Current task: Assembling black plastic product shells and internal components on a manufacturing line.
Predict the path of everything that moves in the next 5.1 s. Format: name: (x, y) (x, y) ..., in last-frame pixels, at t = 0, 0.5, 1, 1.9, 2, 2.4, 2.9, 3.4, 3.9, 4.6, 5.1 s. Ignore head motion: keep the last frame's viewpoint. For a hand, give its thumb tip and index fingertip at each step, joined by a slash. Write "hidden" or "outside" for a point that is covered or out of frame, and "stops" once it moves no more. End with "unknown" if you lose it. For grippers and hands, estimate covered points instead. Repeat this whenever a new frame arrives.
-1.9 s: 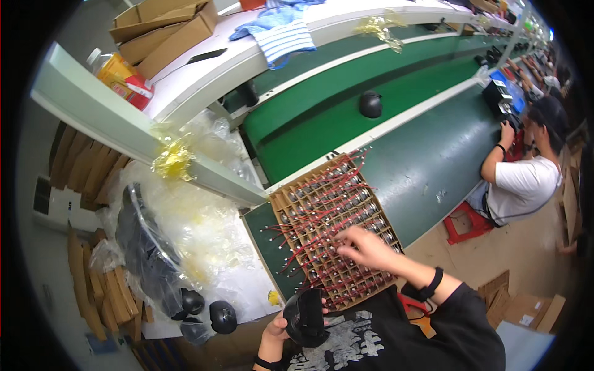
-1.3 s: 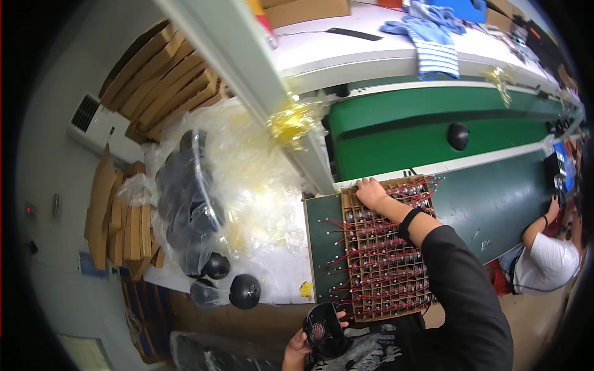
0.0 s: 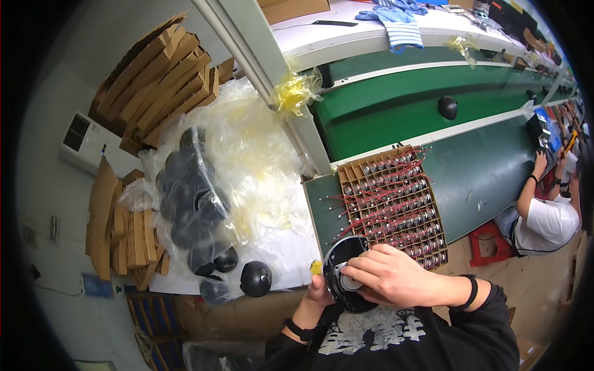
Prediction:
black shell half with speaker grille: (347, 274) (357, 270) (421, 239) (475, 178) (477, 179) (464, 168) hidden hidden hidden hidden hidden
small speaker with red wire: (351, 279) (355, 279) (386, 264) (477, 177) (478, 179) hidden hidden hidden hidden hidden hidden
round black plastic shell: (256, 278) (256, 278) (256, 278) (254, 277) (256, 276) (299, 268) (359, 221) (357, 224) (354, 228) (321, 220) (302, 235)
left hand: (317, 281)/(355, 254) (321, 269)/(360, 251) (362, 242)/(405, 241) (269, 275)/(253, 274) (268, 276)/(253, 275) (294, 279)/(293, 270) (333, 253)/(327, 234) (353, 239)/(338, 216) (371, 244)/(353, 220) (316, 214)/(305, 205) (282, 234)/(273, 222)
right hand: (365, 293)/(348, 270) (370, 289)/(352, 270) (402, 242)/(395, 233) (482, 188)/(477, 191) (482, 192)/(478, 194) (371, 281)/(351, 246) (359, 254)/(389, 204) (382, 241)/(385, 224) (384, 233)/(390, 229) (350, 268)/(370, 267) (286, 90)/(296, 88)

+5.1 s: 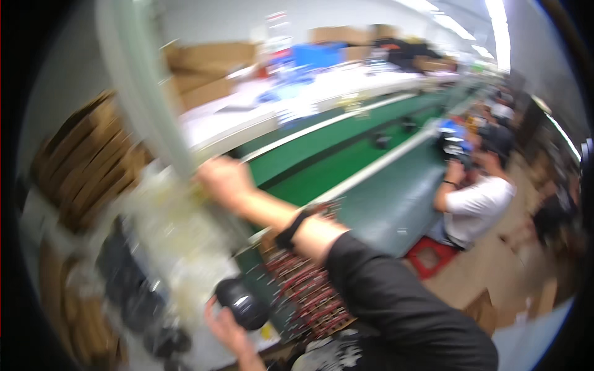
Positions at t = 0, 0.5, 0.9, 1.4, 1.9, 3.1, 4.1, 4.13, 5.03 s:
round black plastic shell: (242, 303) (249, 260) (260, 258) (271, 271) (267, 281) (257, 287) (253, 286) (250, 289) (256, 320)
left hand: (225, 306)/(214, 298) (238, 285)/(227, 276) (253, 276)/(237, 269) (271, 285)/(256, 272) (275, 289)/(252, 277) (257, 289)/(239, 279) (240, 279)/(233, 273) (235, 282)/(230, 277) (242, 323)/(231, 314)
right hand: (203, 177)/(212, 175) (251, 293)/(265, 282) (273, 278)/(283, 276) (297, 286)/(300, 284) (299, 287)/(302, 284) (293, 289)/(300, 290) (290, 306)/(297, 307) (289, 304)/(297, 305) (220, 243)/(214, 205)

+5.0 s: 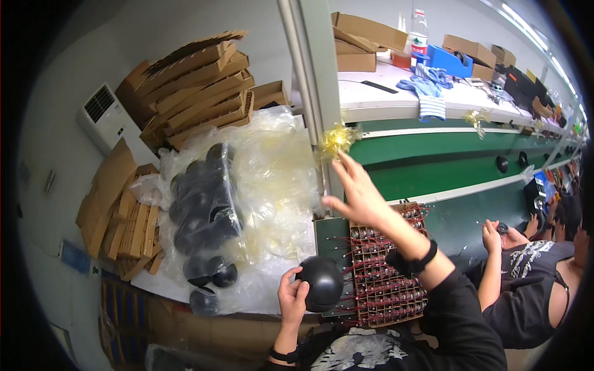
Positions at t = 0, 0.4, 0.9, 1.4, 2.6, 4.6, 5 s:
round black plastic shell: (319, 284) (366, 295) (388, 312) (374, 249) (429, 253) (540, 241) (540, 241)
black plastic shell cover: hidden (368, 285) (411, 249) (424, 240) (432, 178) (454, 173) (454, 173)
strip of clear tape: hidden hidden hidden (400, 264) (397, 257) (344, 137) hidden
left hand: (305, 282)/(298, 269) (328, 279)/(345, 274) (376, 322)/(379, 321) (288, 265)/(290, 268) (383, 263)/(384, 279) (335, 221)/(334, 214) (344, 221)/(341, 213)
right hand: (327, 199)/(336, 163) (381, 301)/(361, 262) (434, 237)/(399, 227) (440, 231)/(420, 225) (428, 184)/(432, 186) (344, 149)/(364, 127) (372, 190)/(386, 167)

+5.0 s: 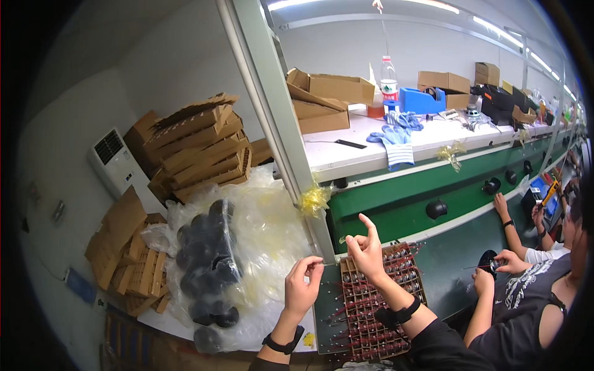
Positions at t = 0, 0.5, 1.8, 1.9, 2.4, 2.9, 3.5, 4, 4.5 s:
round black plastic shell: (208, 339) (208, 339) (208, 339) (208, 339) (213, 339) (214, 338) (263, 326) (319, 311) (335, 308)
left hand: (321, 266)/(318, 259) (341, 248)/(339, 251) (218, 336)/(217, 334) (221, 330)/(220, 329) (225, 341)/(223, 343) (218, 331)/(201, 331) (243, 330)/(242, 322) (318, 313)/(308, 301) (344, 309)/(333, 297)
right hand: (348, 237)/(361, 215) (367, 261)/(380, 236) (326, 343)/(320, 347) (316, 346)/(313, 347) (318, 351)/(316, 347) (320, 353)/(317, 348) (297, 346)/(295, 316) (332, 321)/(334, 309) (358, 311)/(358, 305)

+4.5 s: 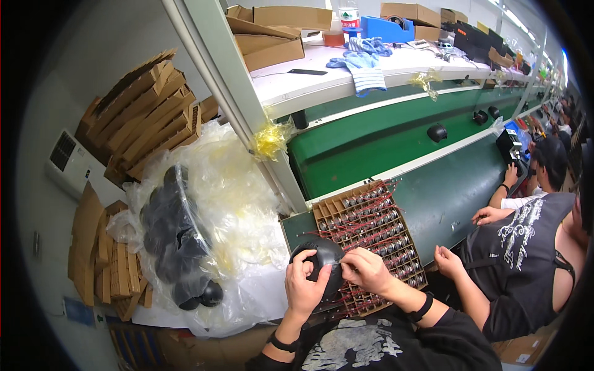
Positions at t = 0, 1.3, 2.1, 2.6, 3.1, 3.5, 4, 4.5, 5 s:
round black plastic shell: (317, 266) (284, 269) (333, 291) (322, 281) (240, 283) (269, 293) (302, 269) (368, 151) (372, 156)
black plastic shell half: hidden hidden (357, 249) (385, 221) (408, 205) stops
strip of clear tape: hidden hidden hidden (357, 263) (363, 196) (285, 130) hidden hidden hidden
left hand: (328, 267)/(313, 254) (276, 267)/(262, 250) (293, 259)/(320, 252) (283, 253)/(302, 255) (239, 275)/(243, 266) (247, 281)/(255, 282) (282, 273)/(292, 261) (234, 304)/(233, 300) (211, 297)/(200, 300)
right hand: (344, 267)/(344, 261) (272, 141)/(282, 131) (358, 254)/(346, 220) (379, 233)/(391, 208) (363, 194)/(366, 198) (272, 139)/(301, 109) (313, 289)/(306, 253) (360, 153)/(376, 152) (359, 182)/(365, 176)

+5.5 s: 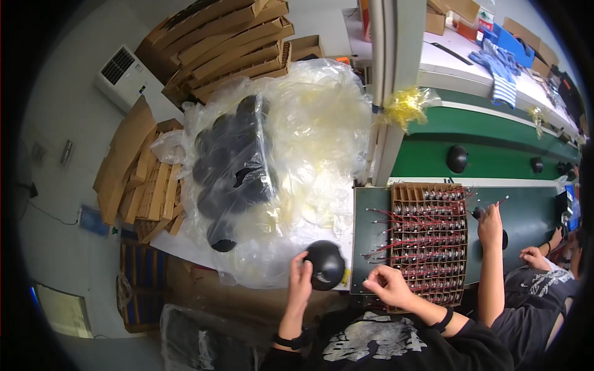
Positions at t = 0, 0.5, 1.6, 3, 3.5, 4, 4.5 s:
round black plastic shell: (324, 265) (381, 264) (364, 268) (372, 275) (349, 250) (328, 266) (365, 256)
black plastic shell half: hidden hidden hidden (456, 164) (462, 151) stops
strip of clear tape: hidden hidden hidden (402, 265) (434, 222) (408, 108) hidden
left hand: (307, 262)/(306, 253) (378, 272)/(367, 245) (350, 276)/(341, 257) (341, 246)/(352, 257) (319, 231)/(333, 234) (299, 249)/(309, 256) (342, 245)/(358, 237)
right hand: (365, 285)/(371, 282) (391, 270)/(404, 271) (394, 107)/(417, 119) (458, 156)/(464, 166) (434, 225)/(435, 223) (405, 118)/(409, 112) (381, 273)/(385, 232)

